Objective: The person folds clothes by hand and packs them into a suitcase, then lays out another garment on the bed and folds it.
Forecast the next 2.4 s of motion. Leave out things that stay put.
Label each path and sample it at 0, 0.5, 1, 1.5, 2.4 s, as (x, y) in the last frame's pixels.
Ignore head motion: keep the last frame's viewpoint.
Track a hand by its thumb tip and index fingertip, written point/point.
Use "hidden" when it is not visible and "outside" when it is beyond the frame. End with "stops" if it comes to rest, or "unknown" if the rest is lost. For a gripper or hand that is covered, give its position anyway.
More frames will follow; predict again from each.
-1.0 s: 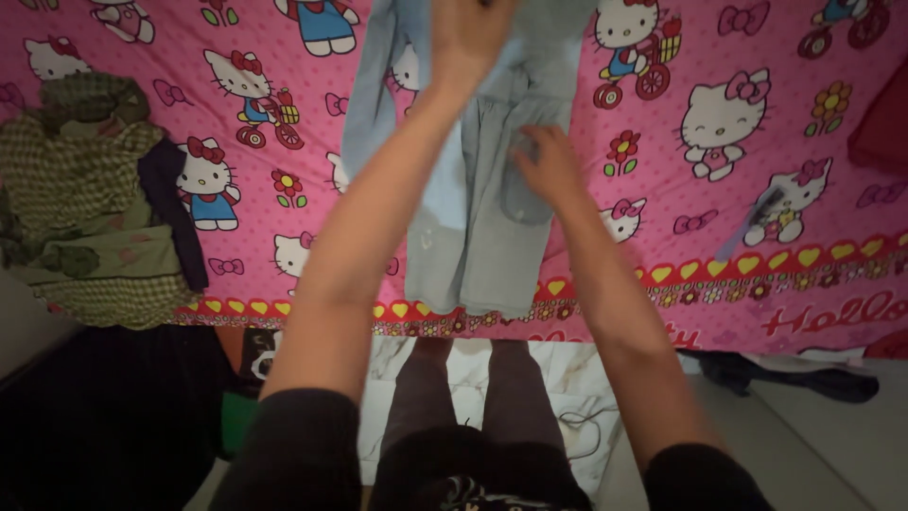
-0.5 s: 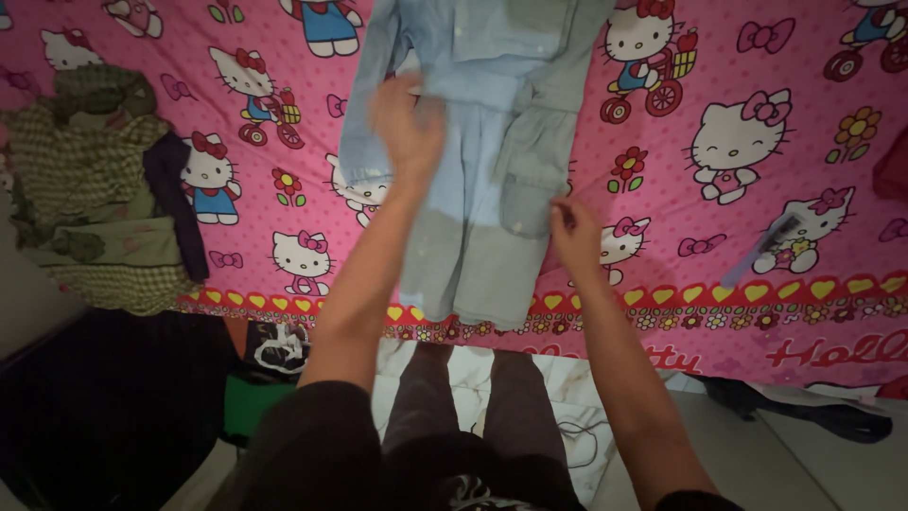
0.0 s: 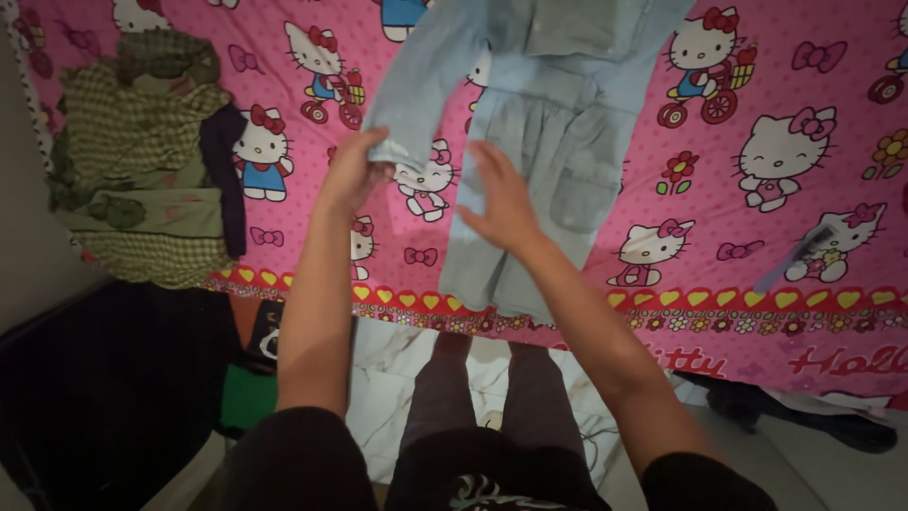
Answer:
light blue denim garment: (549, 133) (558, 142) (588, 127) (577, 124) (556, 140)
left hand: (379, 127)/(391, 135) (431, 47)/(447, 65) (513, 200)/(503, 185) (510, 207)/(501, 193) (505, 271)/(492, 262)
right hand: (459, 204)/(471, 145) (482, 85)/(495, 63) outside outside/(711, 1) (543, 282)/(557, 276)

